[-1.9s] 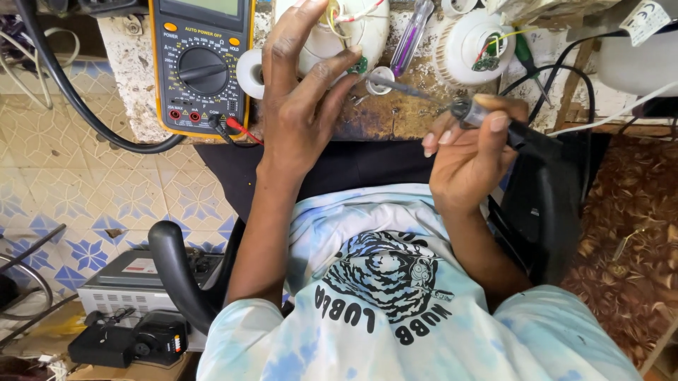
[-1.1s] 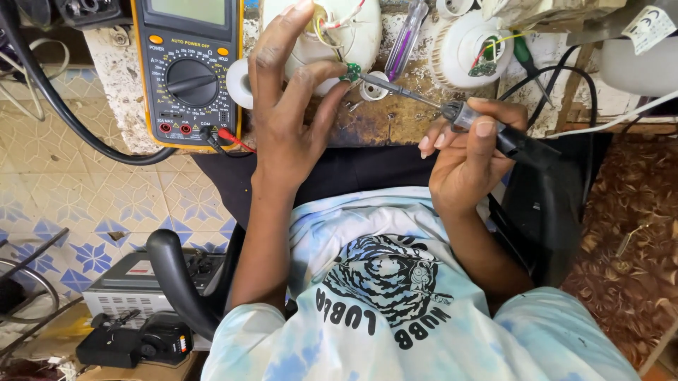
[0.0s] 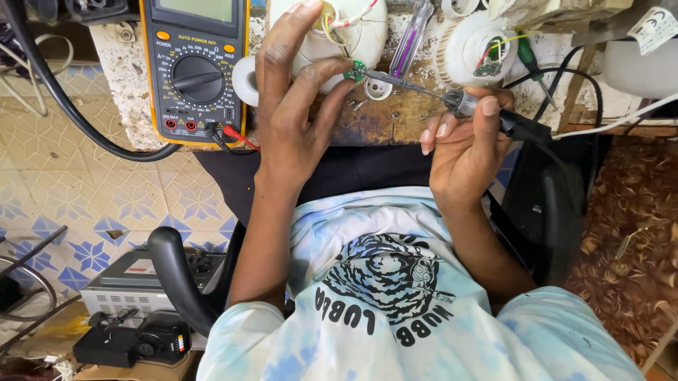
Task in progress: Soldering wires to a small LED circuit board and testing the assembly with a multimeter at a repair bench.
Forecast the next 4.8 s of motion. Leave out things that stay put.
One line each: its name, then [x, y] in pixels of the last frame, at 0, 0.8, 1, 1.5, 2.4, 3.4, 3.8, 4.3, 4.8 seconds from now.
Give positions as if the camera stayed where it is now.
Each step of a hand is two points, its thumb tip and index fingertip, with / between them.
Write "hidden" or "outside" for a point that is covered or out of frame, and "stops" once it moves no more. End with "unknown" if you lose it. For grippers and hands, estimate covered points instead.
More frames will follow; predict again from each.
soldering iron with black handle: [464, 104] [459, 129] [460, 127] [489, 124] [467, 118] [467, 114] [467, 114] [467, 112] [467, 107]
left hand: [352, 75]/[348, 63] [350, 77]/[349, 67] [351, 77]/[350, 65] [350, 76]/[351, 64] [352, 78]/[353, 64] [357, 76]/[354, 65] [356, 74]/[362, 55] stops
right hand: [492, 105]/[471, 98] [479, 138]/[472, 123] [481, 133]/[471, 121] [520, 131]/[505, 119] [487, 124]/[477, 114] [488, 116]/[474, 110] [489, 116]/[475, 110] [487, 114]/[473, 111] [494, 105]/[473, 101]

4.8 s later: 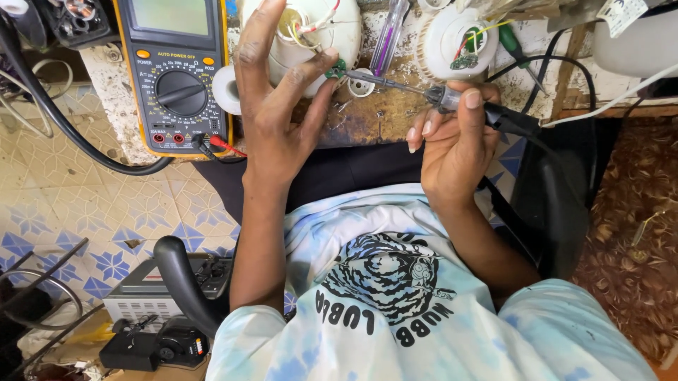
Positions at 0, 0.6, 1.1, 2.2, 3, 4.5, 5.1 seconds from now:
soldering iron with black handle: [448, 99] [473, 95] [448, 100] [446, 99] [444, 96] [450, 108] [444, 104]
right hand: [475, 96]/[454, 93] [504, 93]/[477, 87] [470, 100]/[455, 95] [470, 99]/[455, 95] [469, 89]/[446, 90] [473, 108]/[459, 103] [464, 104]/[452, 97]

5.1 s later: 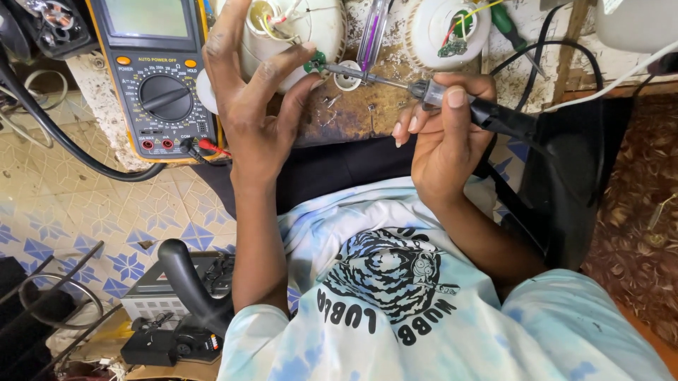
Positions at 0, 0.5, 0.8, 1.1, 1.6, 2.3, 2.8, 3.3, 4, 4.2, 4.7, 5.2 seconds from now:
soldering iron with black handle: [433, 94] [434, 91] [439, 93] [439, 94] [433, 95] [436, 93] [452, 98] [454, 112] [452, 137] [442, 134] [446, 143] [353, 181]
small round green circuit board: [316, 62] [315, 62] [315, 62] [315, 62] [315, 63] [316, 63] [314, 63] [314, 66] [314, 68] [314, 68] [279, 87] [269, 90]
left hand: [315, 72]/[307, 48] [314, 68]/[307, 46] [317, 69]/[309, 47] [314, 71]/[309, 49] [319, 69]/[310, 48] [318, 70]/[313, 50] [314, 68]/[311, 50] [306, 81]/[297, 56] [306, 79]/[297, 79] [336, 68]/[294, 70] [284, 89]/[266, 81] [264, 94]/[259, 76]
right hand: [453, 92]/[442, 86] [457, 88]/[442, 84] [462, 92]/[446, 85] [465, 93]/[446, 87] [455, 97]/[443, 87] [463, 88]/[440, 86] [478, 101]/[460, 91] [478, 116]/[467, 100] [450, 154]/[462, 130] [435, 153]/[450, 133] [444, 166]/[460, 142] [350, 203]/[333, 199]

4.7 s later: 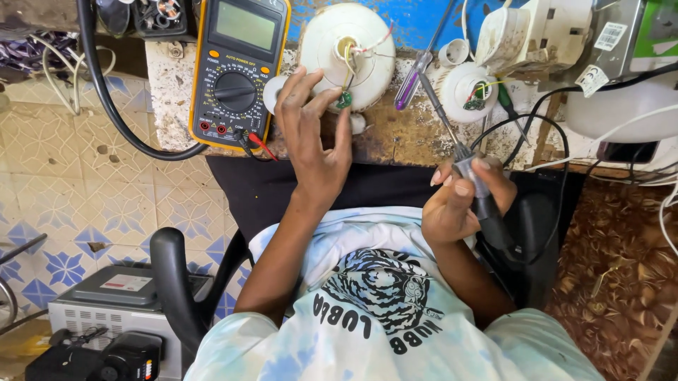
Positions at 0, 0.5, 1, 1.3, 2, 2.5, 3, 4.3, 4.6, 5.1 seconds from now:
soldering iron with black handle: [467, 167] [401, 177] [400, 177] [402, 183] [404, 184] [402, 187] [409, 189] [403, 191] [398, 193] [436, 180]
left hand: [344, 103]/[338, 92] [327, 103]/[334, 87] [342, 110]/[325, 100] [348, 109]/[330, 103] [349, 110]/[338, 106] [336, 120]/[331, 112] [324, 117]/[325, 113] [333, 104]/[331, 132] [342, 106]/[334, 134] [340, 111]/[334, 125]
right hand: [465, 184]/[477, 170] [389, 198]/[385, 187] [385, 192]/[385, 184] [387, 202]/[388, 193] [384, 200]/[387, 194] [385, 203]/[382, 203] [389, 202]/[395, 199] [389, 202]/[384, 198] [384, 198]/[375, 194] [432, 206]/[440, 173]

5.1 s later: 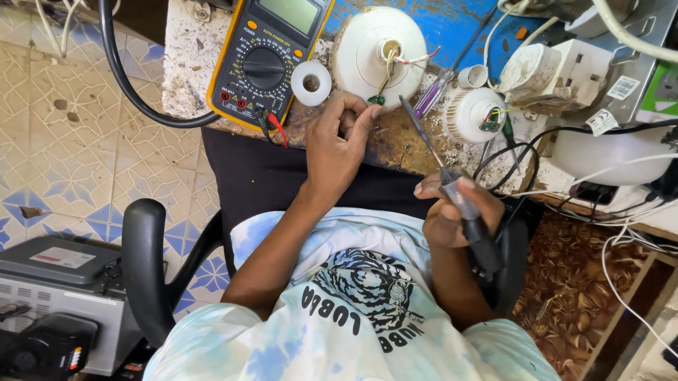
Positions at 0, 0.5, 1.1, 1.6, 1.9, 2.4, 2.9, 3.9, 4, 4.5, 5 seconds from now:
soldering iron with black handle: [454, 187] [482, 129] [475, 115] [471, 111] [469, 112] [468, 113] [465, 114] [458, 111] [458, 111] [451, 116] [449, 118]
left hand: [378, 106]/[367, 118] [374, 109]/[364, 121] [373, 110]/[364, 122] [370, 110]/[363, 116] [370, 112]/[367, 102] [368, 111]/[371, 104] stops
right hand: [448, 211]/[458, 182] [507, 133]/[496, 119] [500, 112]/[487, 101] [497, 105]/[489, 95] [495, 106]/[487, 96] [488, 109]/[475, 98] [485, 111]/[473, 98] [472, 105]/[467, 94] [472, 108]/[465, 96] [462, 118]/[458, 104] [457, 119]/[455, 108]

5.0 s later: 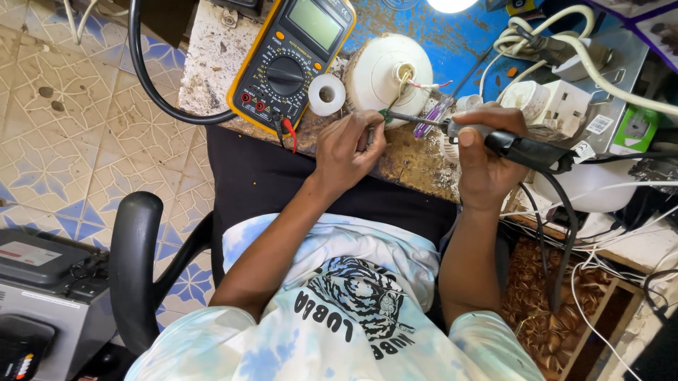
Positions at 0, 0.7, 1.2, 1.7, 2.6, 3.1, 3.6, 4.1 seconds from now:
right hand: [468, 132]/[464, 122] [472, 129]/[468, 120] [473, 128]/[470, 117] [476, 129]/[471, 118] [477, 127]/[471, 118] [480, 119]/[471, 111] [478, 119]/[470, 110] [486, 128]/[477, 118]

